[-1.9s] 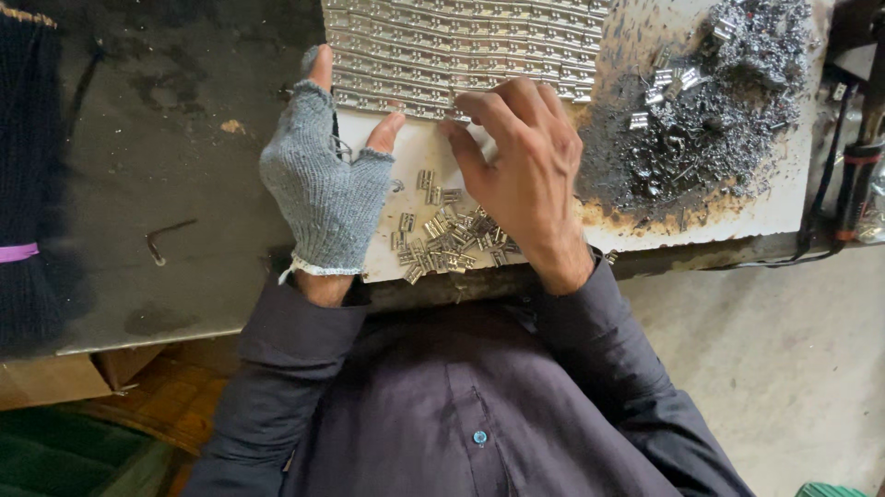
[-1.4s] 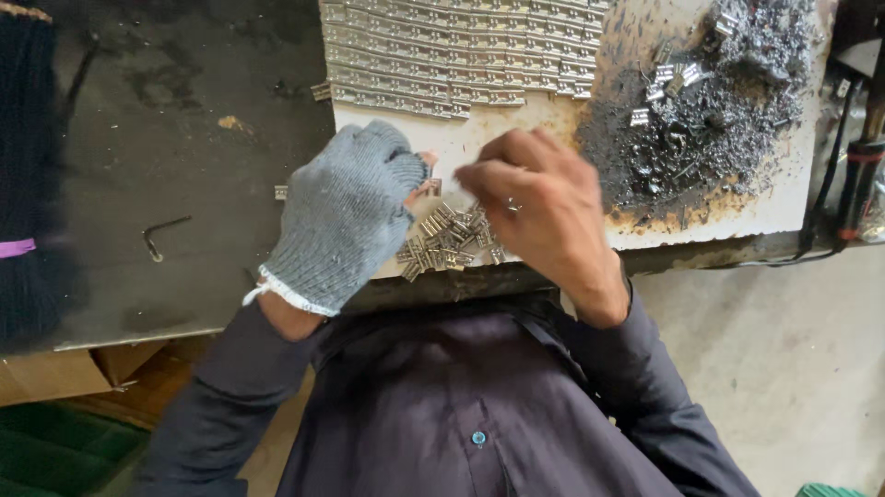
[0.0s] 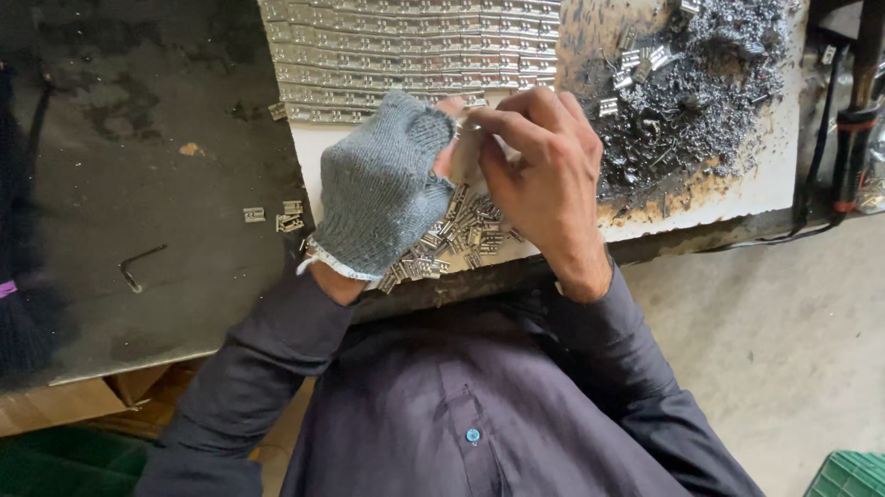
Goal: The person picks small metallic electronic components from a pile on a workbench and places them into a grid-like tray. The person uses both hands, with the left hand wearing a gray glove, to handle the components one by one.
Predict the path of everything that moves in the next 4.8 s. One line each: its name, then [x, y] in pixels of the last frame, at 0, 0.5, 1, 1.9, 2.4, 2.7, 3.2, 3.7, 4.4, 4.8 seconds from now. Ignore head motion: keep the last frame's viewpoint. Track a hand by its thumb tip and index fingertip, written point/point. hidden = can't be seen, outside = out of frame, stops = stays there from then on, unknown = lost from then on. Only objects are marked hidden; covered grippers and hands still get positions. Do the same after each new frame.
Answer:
small silver metal clip: hidden hidden hidden hidden hidden [533, 149] [536, 132] [530, 101] stops
left hand: [459, 150]/[450, 121] [453, 153]/[442, 127] [480, 166]/[462, 159] [497, 123]/[485, 105] [465, 194]/[474, 177] [474, 187]/[484, 174] [523, 144]/[515, 121] [525, 118]/[514, 101] [495, 215]/[484, 194] [514, 174]/[494, 162]
right hand: [490, 140]/[476, 117] [471, 175]/[471, 146] [522, 151]/[526, 132] [518, 115]/[526, 75] [538, 191]/[527, 187] [550, 157]/[544, 146] [537, 145]/[555, 123] [543, 112]/[550, 88] [553, 144]/[555, 144] [530, 181]/[526, 172]

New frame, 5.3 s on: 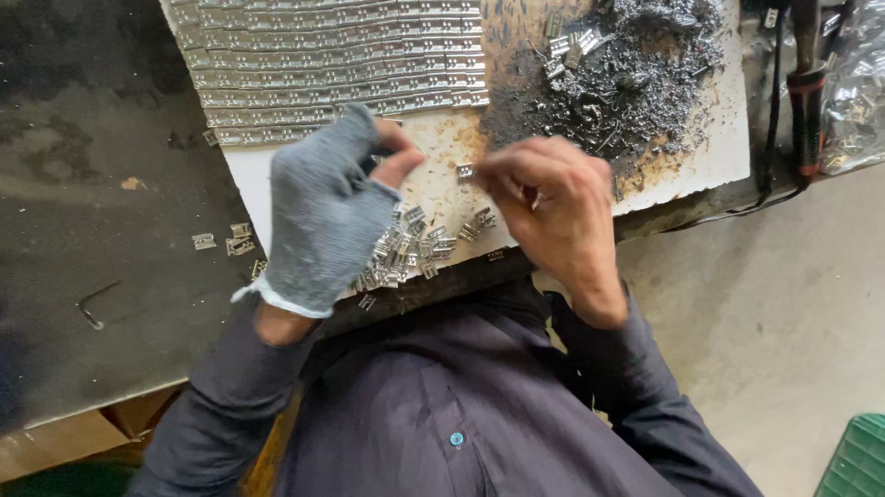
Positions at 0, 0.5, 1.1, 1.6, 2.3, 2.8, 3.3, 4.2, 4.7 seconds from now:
small silver metal clip: hidden hidden hidden hidden hidden hidden hidden [425, 219] [357, 240]
small silver metal clip: [465, 171] [448, 148] [416, 124] [415, 123] [415, 123] hidden hidden hidden hidden
left hand: [426, 150]/[413, 147] [423, 180]/[405, 151] [416, 137]/[396, 126] [373, 191]/[363, 174] [439, 196]/[436, 168] [450, 145]/[444, 124] [462, 173]/[445, 169] [410, 222]/[409, 209] [350, 252]/[329, 242]
right hand: [472, 171]/[474, 160] [464, 156]/[456, 148] [437, 138]/[434, 125] [465, 206]/[458, 191] [483, 169]/[472, 147] [479, 140]/[468, 121] [492, 192]/[481, 164] [436, 228]/[444, 210] [371, 242]/[372, 229]

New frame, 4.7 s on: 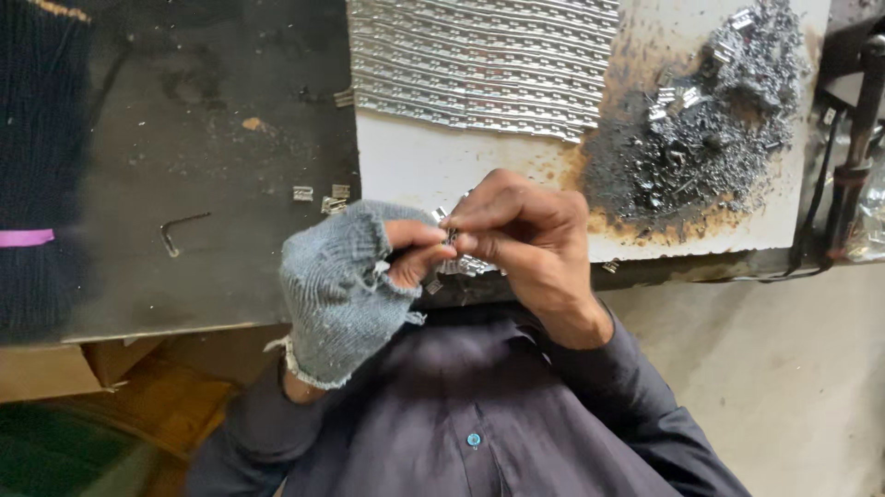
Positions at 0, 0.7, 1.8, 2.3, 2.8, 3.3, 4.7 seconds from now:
small silver metal clip: [451, 236] [394, 154] [396, 122] [396, 122] [396, 122] [396, 122] hidden
left hand: [447, 247]/[430, 233] [388, 162]/[379, 152] [347, 199]/[335, 177] [347, 204]/[350, 173] [422, 172]/[420, 156] [422, 172]/[412, 150] [407, 135]/[401, 121]
right hand: [459, 241]/[464, 229] [430, 159]/[417, 137] [436, 225]/[429, 209] [458, 170]/[453, 156] [467, 174]/[448, 155] [467, 166]/[450, 151] [439, 140]/[444, 81]

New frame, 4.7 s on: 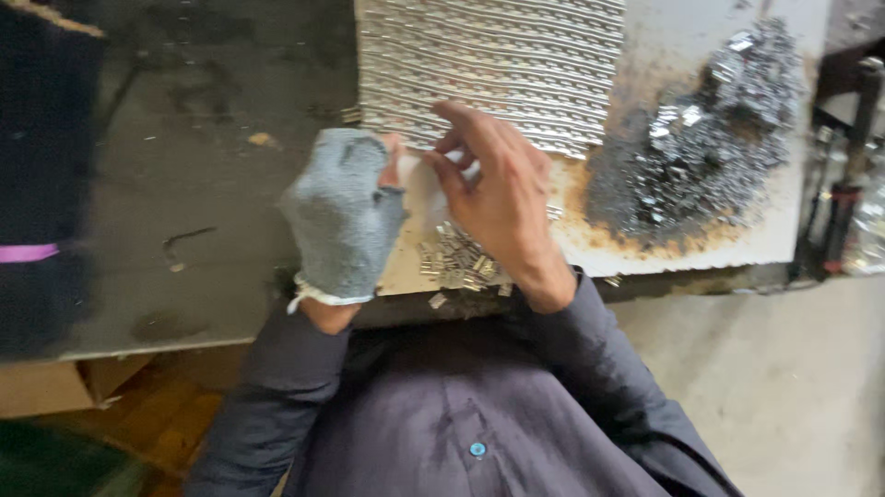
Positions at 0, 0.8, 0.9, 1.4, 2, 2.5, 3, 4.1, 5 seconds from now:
left hand: [399, 152]/[394, 139] [449, 201]/[440, 175] [459, 187]/[438, 175] [443, 180]/[439, 165] [414, 249]/[416, 230] [482, 203]/[456, 198] [494, 194]/[475, 176] [508, 208]/[504, 191] [481, 201]/[475, 193]
right hand: [431, 156]/[435, 102] [490, 194]/[489, 183] [483, 201]/[482, 191] [485, 177]/[470, 161] [485, 224]/[469, 210] [507, 202]/[527, 187] [518, 198]/[510, 179] [551, 194]/[553, 179] [548, 229]/[518, 213]

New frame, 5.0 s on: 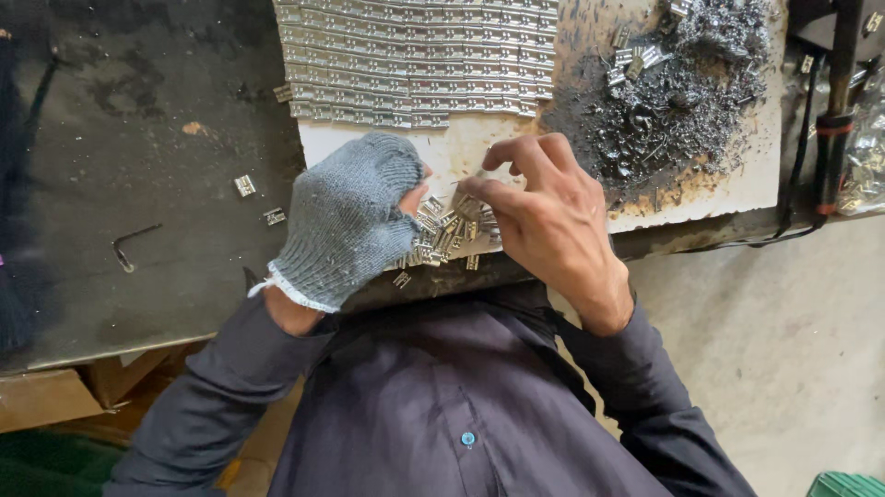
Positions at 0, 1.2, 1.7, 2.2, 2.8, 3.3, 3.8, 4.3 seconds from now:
small silver metal clip: hidden hidden hidden [418, 192] [334, 140] [326, 136] hidden hidden
left hand: [425, 182]/[418, 173] [458, 144]/[455, 125] [475, 217]/[471, 200] [341, 196]/[346, 175] [323, 155]/[317, 136] [315, 147]/[283, 129] [269, 38]/outside [283, 29]/outside
right hand: [506, 204]/[471, 190] [486, 138]/[488, 109] [503, 236]/[496, 222] [427, 193]/[419, 179] [364, 153]/[350, 136] [352, 144]/[344, 115] [350, 148]/[340, 111] [346, 145]/[339, 108]

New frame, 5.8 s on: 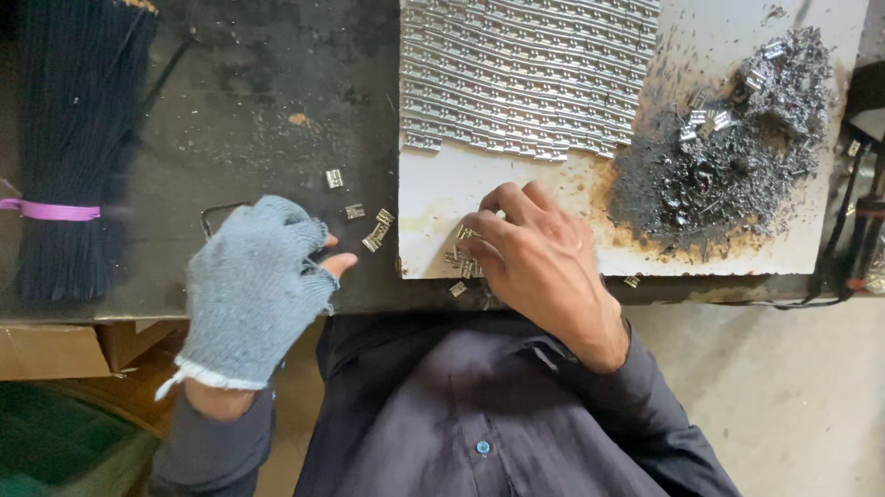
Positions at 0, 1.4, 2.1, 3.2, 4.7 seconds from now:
left hand: [347, 261]/[331, 240] [453, 182]/[464, 147] [349, 197]/[340, 175] [301, 216]/[284, 215] [478, 194]/[482, 173]
right hand: [472, 248]/[471, 228] [482, 177]/[482, 150] [527, 245]/[510, 229] [451, 244]/[403, 220] [512, 209]/[498, 194]

